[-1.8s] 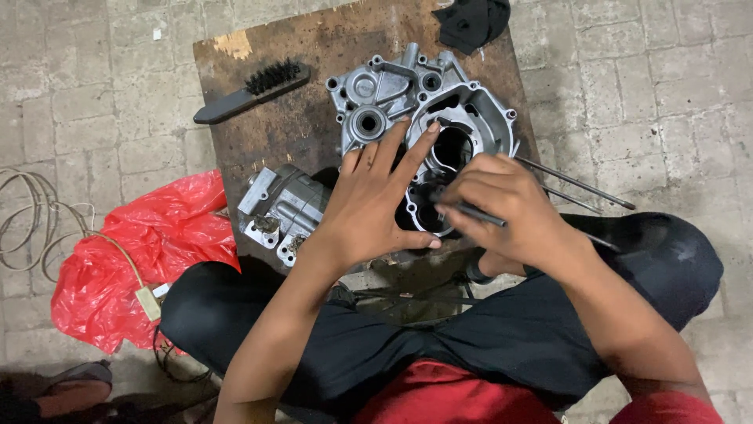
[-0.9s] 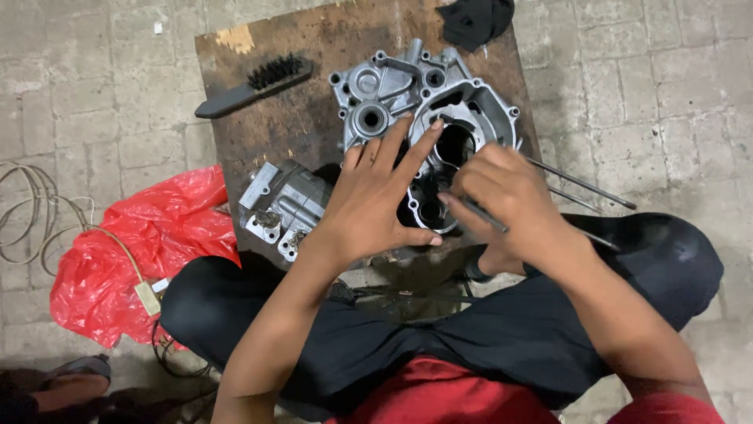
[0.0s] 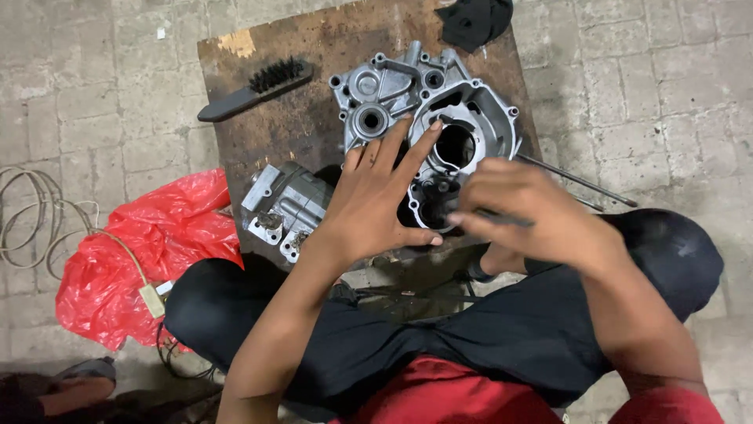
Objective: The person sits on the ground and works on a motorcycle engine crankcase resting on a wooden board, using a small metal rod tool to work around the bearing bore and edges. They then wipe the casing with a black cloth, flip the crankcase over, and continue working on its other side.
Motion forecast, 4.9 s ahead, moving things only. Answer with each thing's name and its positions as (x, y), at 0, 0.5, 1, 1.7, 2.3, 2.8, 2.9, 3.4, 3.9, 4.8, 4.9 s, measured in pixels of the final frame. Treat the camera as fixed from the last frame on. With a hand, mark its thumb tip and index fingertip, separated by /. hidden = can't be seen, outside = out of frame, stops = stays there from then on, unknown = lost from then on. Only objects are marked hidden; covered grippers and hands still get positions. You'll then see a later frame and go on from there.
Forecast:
small metal rod tool: (488, 217) (536, 183) (507, 172) (468, 201) (466, 221) (492, 207) (493, 198) (473, 169) (473, 170) hidden hidden
black cloth: (475, 21) (475, 21) (475, 21) (475, 21) (475, 21) (475, 21) (475, 21) (475, 21) (475, 11) (441, 131) (440, 132)
left hand: (433, 243)/(431, 124) (433, 245)/(434, 125) (433, 244)/(434, 124) (433, 246)/(435, 125) (436, 244)/(432, 127) (435, 245)/(434, 127) (434, 244)/(434, 125) (433, 244)/(430, 116) (438, 243)/(431, 120) (434, 242)/(423, 140) (432, 242)/(428, 140)
right hand: (458, 222)/(470, 218) (515, 195)/(511, 188) (484, 181)/(493, 182) (448, 205)/(454, 197) (448, 226)/(455, 220) (464, 215)/(462, 207) (469, 210)/(473, 201) (480, 164)/(486, 144) (478, 63)/(478, 23) (441, 197)/(443, 185) (441, 197)/(440, 182)

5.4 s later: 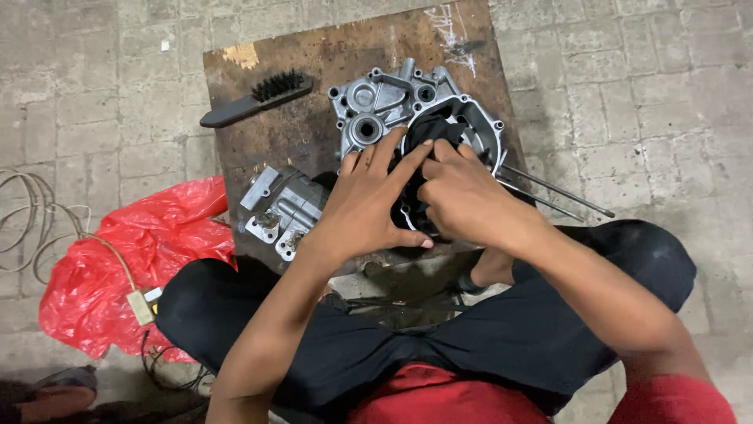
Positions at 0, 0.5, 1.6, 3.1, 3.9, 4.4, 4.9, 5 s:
small metal rod tool: hidden hidden hidden (463, 181) (455, 184) (472, 198) (490, 202) (490, 203)
black cloth: (428, 139) (423, 142) (450, 170) (413, 145) (414, 150) (427, 192) (424, 208) (424, 208)
left hand: (425, 247)/(423, 142) (416, 240)/(424, 132) (443, 221)/(422, 135) (371, 160)/(398, 114) (409, 203)/(396, 115) (421, 198)/(418, 174) (419, 196)/(423, 180) (417, 191)/(423, 174)
right hand: (436, 209)/(437, 205) (424, 221)/(433, 207) (455, 175)/(451, 174) (476, 189)/(474, 182) (458, 196)/(467, 189) (461, 208)/(463, 204) (459, 204)/(469, 212) (462, 203)/(465, 213)

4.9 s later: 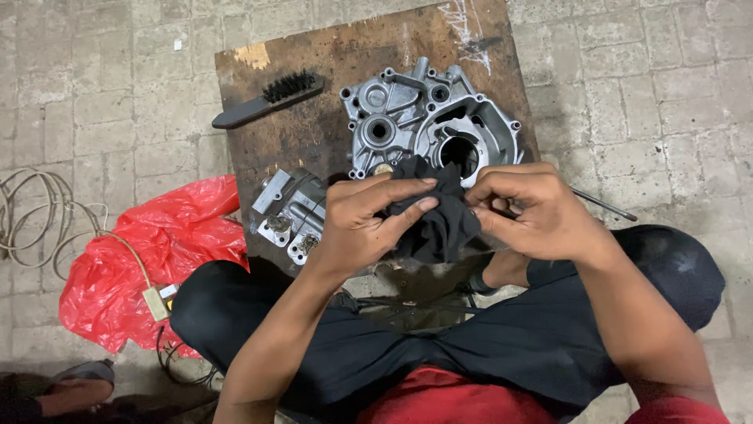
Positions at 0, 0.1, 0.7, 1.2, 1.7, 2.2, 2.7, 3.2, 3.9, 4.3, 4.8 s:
small metal rod tool: (500, 206) (500, 207) (509, 180) (473, 194) (469, 208) (465, 218) (492, 219) (492, 219) hidden hidden hidden
black cloth: (433, 212) (433, 212) (306, 139) (426, 174) (428, 202) (425, 220) (437, 208) (442, 214) (445, 215) (446, 198) (454, 229)
left hand: (427, 199)/(431, 183) (426, 194)/(432, 177) (252, 121)/(251, 101) (425, 202)/(412, 141) (430, 212)/(423, 180) (418, 212)/(427, 197) (431, 213)/(444, 188) (434, 212)/(448, 194) (435, 226)/(425, 214) (437, 206)/(428, 216) (441, 227)/(412, 201)
right hand: (468, 208)/(478, 216) (472, 207)/(474, 217) (505, 178)/(503, 183) (483, 202)/(487, 197) (475, 214)/(479, 219) (467, 217)/(471, 229) (450, 226)/(451, 194) (454, 225)/(460, 206) (453, 233)/(458, 221) (457, 212)/(458, 192) (456, 236)/(467, 222)

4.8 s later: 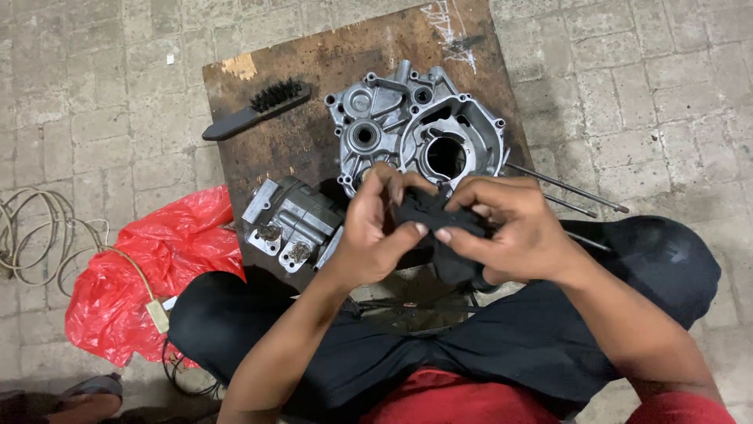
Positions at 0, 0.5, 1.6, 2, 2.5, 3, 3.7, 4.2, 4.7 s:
small metal rod tool: hidden hidden (481, 186) (486, 199) (486, 149) (489, 184) (516, 136) (521, 138) (524, 133)
black cloth: (441, 227) (438, 244) (420, 191) (392, 188) (291, 141) (326, 138) (311, 156) stops
left hand: (427, 226)/(397, 202) (426, 247)/(396, 219) (388, 183)/(377, 181) (354, 165)/(344, 164) (273, 132)/(264, 134) (370, 173)/(356, 156) (455, 268)/(447, 207) (433, 238)/(445, 221) (434, 234)/(435, 229)
right hand: (443, 235)/(453, 220) (443, 259)/(453, 241) (473, 198)/(484, 185) (473, 211)/(487, 204) (491, 150)/(477, 139) (486, 163)/(472, 144) (485, 141)/(494, 115) (498, 151)/(500, 124) (505, 151)/(509, 128)

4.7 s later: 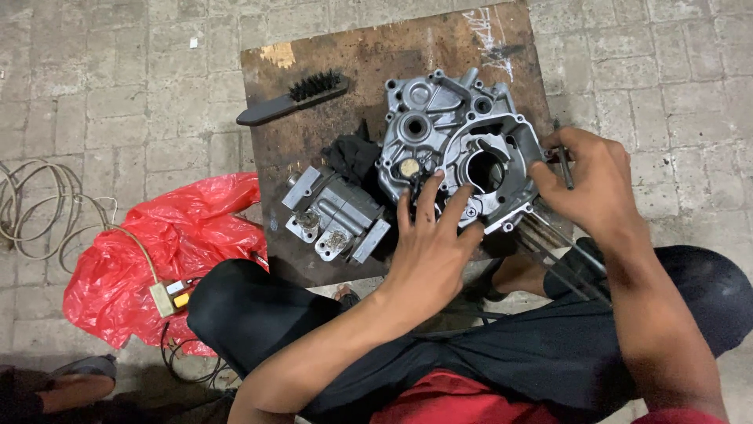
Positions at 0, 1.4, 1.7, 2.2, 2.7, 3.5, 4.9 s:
grey metal engine crankcase: (461, 151) (454, 128) (476, 104) (504, 109) (485, 111) (447, 112) (444, 95)
small metal rod tool: (564, 157) (543, 107) (581, 113) (554, 179) (566, 177) (593, 172) (574, 126)
left hand: (463, 247)/(465, 243) (516, 298)/(494, 284) (482, 291)/(463, 278) (440, 275)/(402, 244) (342, 201)/(321, 149) (265, 139)/(282, 73) (287, 151)/(318, 68)
right hand: (542, 172)/(548, 150) (519, 123)/(522, 104) (548, 117)/(561, 96) (524, 167)/(536, 156) (470, 189)/(479, 190) (537, 188)/(573, 142) (533, 136)/(550, 104)

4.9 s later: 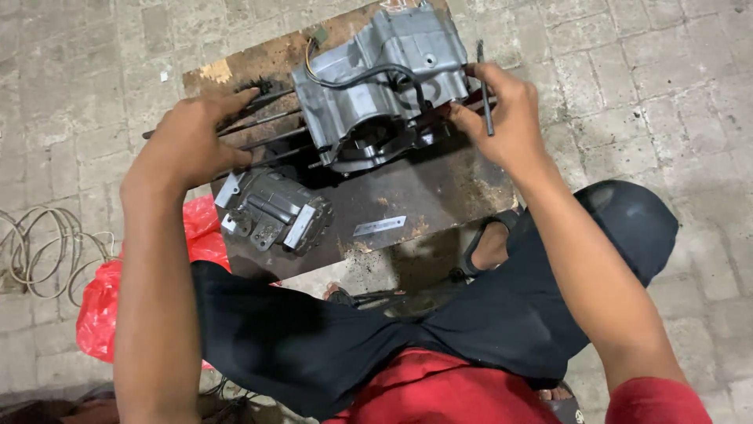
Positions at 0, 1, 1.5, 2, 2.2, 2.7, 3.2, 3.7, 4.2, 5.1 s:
small metal rod tool: (485, 90) (513, 124) (466, 194) (465, 199) (471, 194) (470, 195) (459, 198) (472, 189) (471, 170) (477, 168)
left hand: (240, 164)/(253, 88) (267, 165)/(254, 115) (440, 240)/(442, 204) (428, 211)/(432, 178) (431, 213)/(432, 185) (431, 217)/(430, 190) (431, 219)/(429, 192) (434, 217)/(429, 196) stops
right hand: (450, 107)/(461, 74) (510, 107)/(501, 84) (450, 176)/(450, 171) (446, 178)/(448, 182) (451, 175)/(446, 176) (452, 177)/(447, 179) (446, 176)/(441, 181) (450, 172)/(450, 172) (461, 171)/(459, 170) (473, 163)/(464, 156)

